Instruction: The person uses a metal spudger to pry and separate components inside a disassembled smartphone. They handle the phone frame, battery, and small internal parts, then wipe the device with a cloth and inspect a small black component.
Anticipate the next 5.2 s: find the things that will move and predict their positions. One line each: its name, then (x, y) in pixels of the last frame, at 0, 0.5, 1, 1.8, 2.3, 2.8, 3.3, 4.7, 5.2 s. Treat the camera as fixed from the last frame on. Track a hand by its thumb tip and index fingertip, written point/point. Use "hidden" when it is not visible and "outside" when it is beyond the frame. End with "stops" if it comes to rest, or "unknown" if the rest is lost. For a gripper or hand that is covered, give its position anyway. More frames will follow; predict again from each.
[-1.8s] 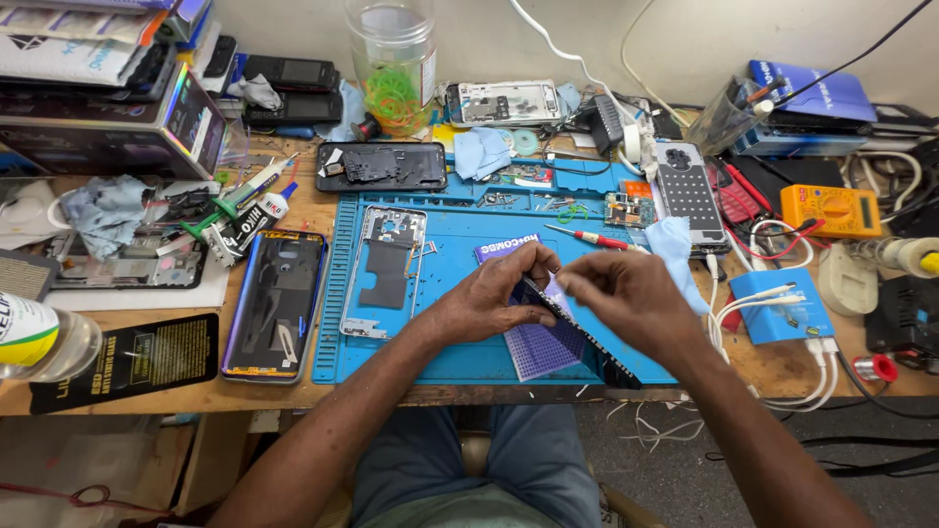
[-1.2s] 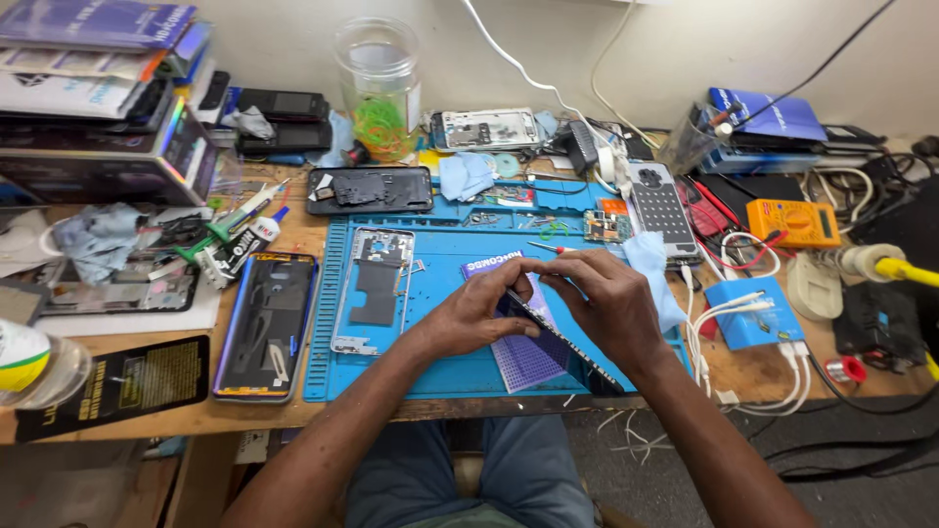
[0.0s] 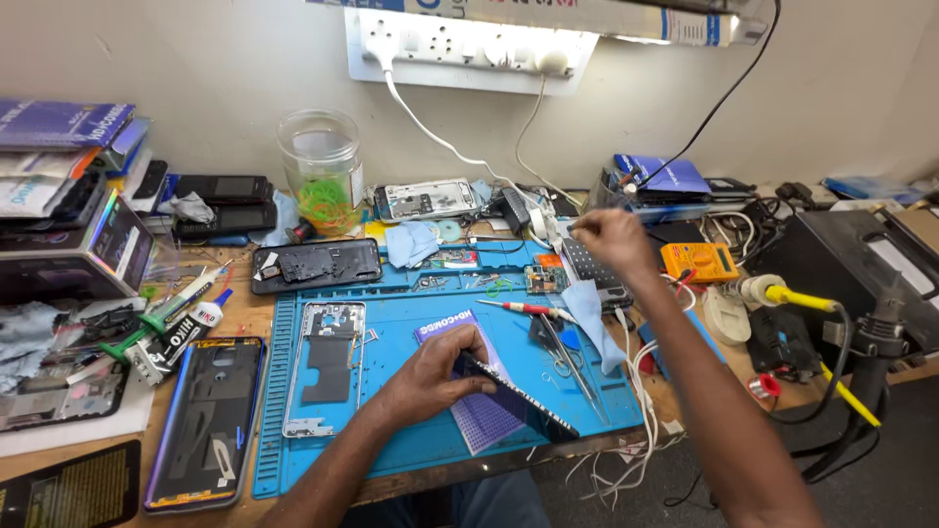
opened smartphone with yellow-edged battery: (516, 399) (512, 392) (506, 396) (523, 403) (524, 405) (521, 404) (523, 404) (531, 412) (534, 411)
crumpled grey-white wipe: (565, 227) (580, 222) (502, 376) (490, 363) (496, 364) (525, 382) (509, 371) (497, 372) (594, 383)
right hand: (568, 226)/(573, 222) (576, 233)/(582, 233) (490, 375)/(489, 364) (484, 375)/(491, 360) (480, 378)/(486, 366) (517, 389)/(518, 385) (498, 382)/(502, 375) (482, 379)/(482, 368) (620, 410)/(614, 367)

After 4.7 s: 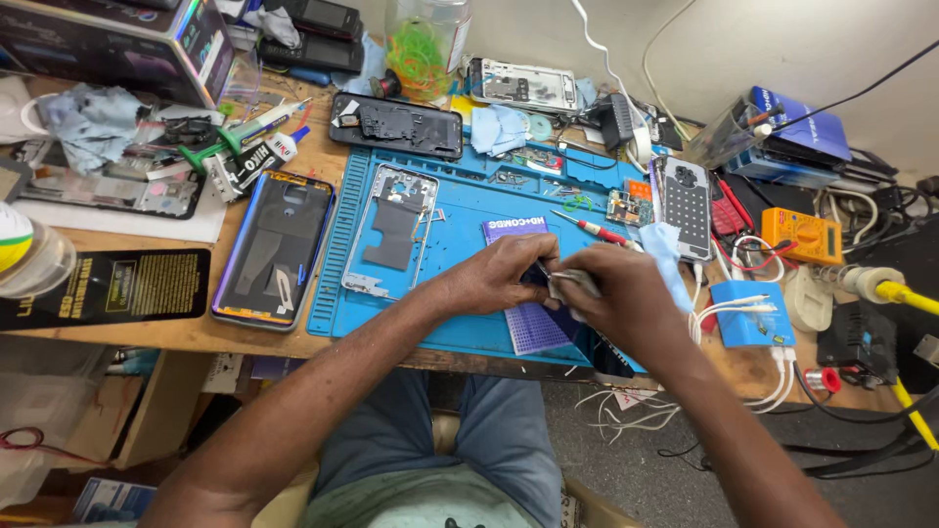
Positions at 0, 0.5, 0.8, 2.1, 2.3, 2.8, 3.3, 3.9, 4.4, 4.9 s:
opened smartphone with yellow-edged battery: (585, 330) (601, 330) (609, 441) (561, 286) stops
crumpled grey-white wipe: (574, 283) (683, 320) stops
clear plastic packet with orange label: (638, 191) (638, 191) (638, 191) (638, 191) (638, 191) (644, 179) (650, 167) (615, 165) (567, 152) (566, 113)
left hand: (555, 308)/(548, 269) (582, 316)/(575, 270) (563, 419)/(579, 402) (450, 207)/(453, 198) (481, 296)/(481, 269) (476, 324)/(471, 299) (481, 331)/(471, 305) (603, 187)/(608, 167) (549, 131)/(575, 148) (602, 159)/(592, 147)
right hand: (565, 286)/(567, 275) (702, 354)/(711, 308) (709, 415)/(672, 364) (628, 326)/(653, 302) (681, 306)/(695, 284) (631, 174)/(665, 173) (668, 133)/(669, 138) (689, 159)/(677, 165) (593, 188)/(596, 170) (603, 169)/(606, 157)

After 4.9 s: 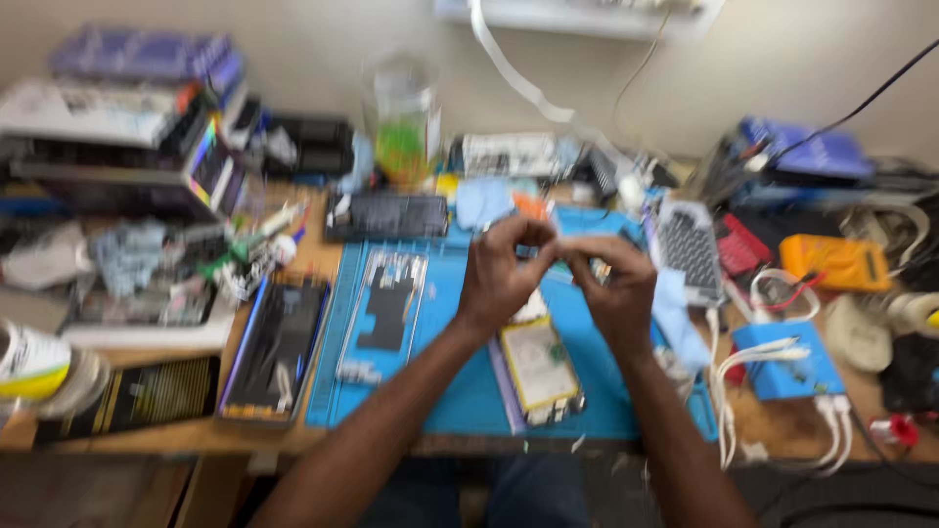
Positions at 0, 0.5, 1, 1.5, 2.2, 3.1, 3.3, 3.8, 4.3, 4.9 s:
clear plastic packet with orange label: (531, 210) (513, 208) (512, 208) (520, 211) (508, 220) (547, 221) (528, 228) (476, 225) (433, 249) (449, 232)
left hand: (560, 248)/(551, 238) (530, 234)/(531, 227) (523, 244)/(527, 238) (537, 240)/(540, 235) (530, 241)/(517, 249) (493, 217)/(488, 188) (476, 226)/(511, 182) (427, 190)/(463, 178) (518, 259)/(508, 261) (516, 260)/(514, 254)
right hand: (564, 257)/(565, 246) (535, 243)/(533, 226) (531, 249)/(535, 234) (543, 249)/(542, 233) (539, 249)/(541, 246) (557, 242)/(551, 218) (560, 236)/(530, 218) (522, 249)/(501, 250) (596, 237)/(534, 222) (582, 297)/(580, 268)

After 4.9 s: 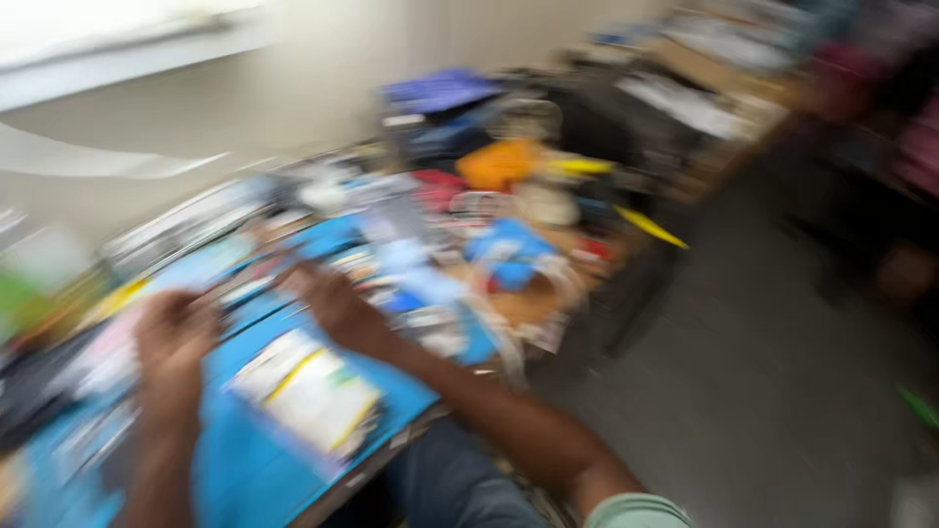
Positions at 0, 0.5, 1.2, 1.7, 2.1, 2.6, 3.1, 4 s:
long metal tweezers: hidden (374, 296) (374, 296) (374, 296) (374, 296) (374, 296) (395, 303) (417, 276)
right hand: (307, 297)/(283, 274) (343, 358)/(337, 324) (367, 368)/(355, 339) (233, 488)/(161, 464) (336, 360)/(312, 332) (396, 304)/(387, 288) (383, 305)/(399, 292) (413, 235)/(410, 228)

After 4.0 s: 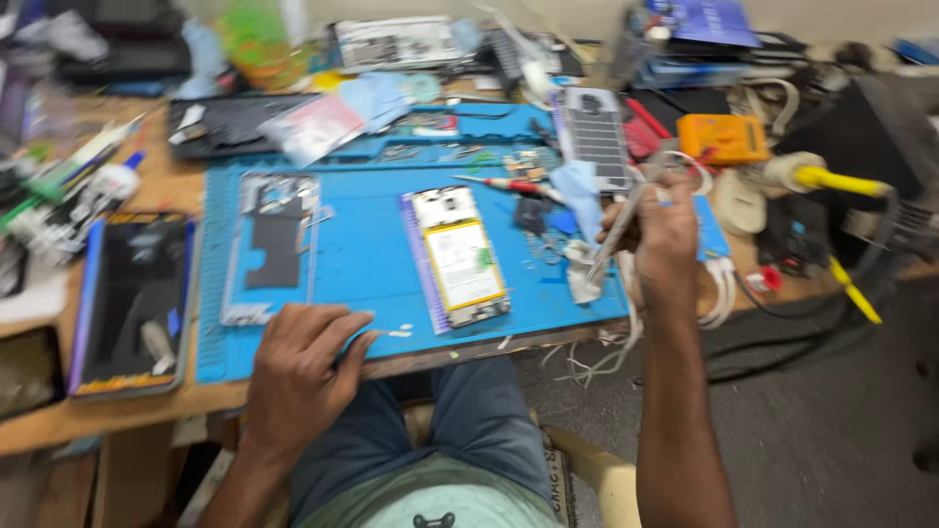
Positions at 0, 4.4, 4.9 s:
long metal tweezers: (618, 232) (554, 214) (554, 214)
right hand: (649, 189)/(645, 180) outside outside

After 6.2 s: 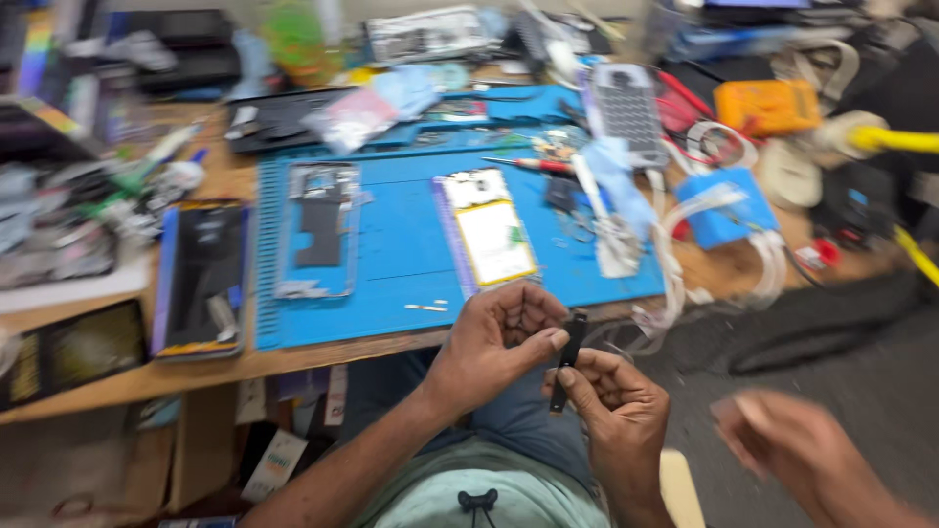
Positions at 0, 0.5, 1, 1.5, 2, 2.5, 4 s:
black flex cable strip: (568, 361) (483, 338) (472, 340) stops
left hand: (564, 338)/(563, 316) (475, 306)/(468, 286) (462, 306)/(464, 283) stops
right hand: (567, 376)/(571, 357) (491, 348)/(487, 322) (478, 347)/(482, 307) stops

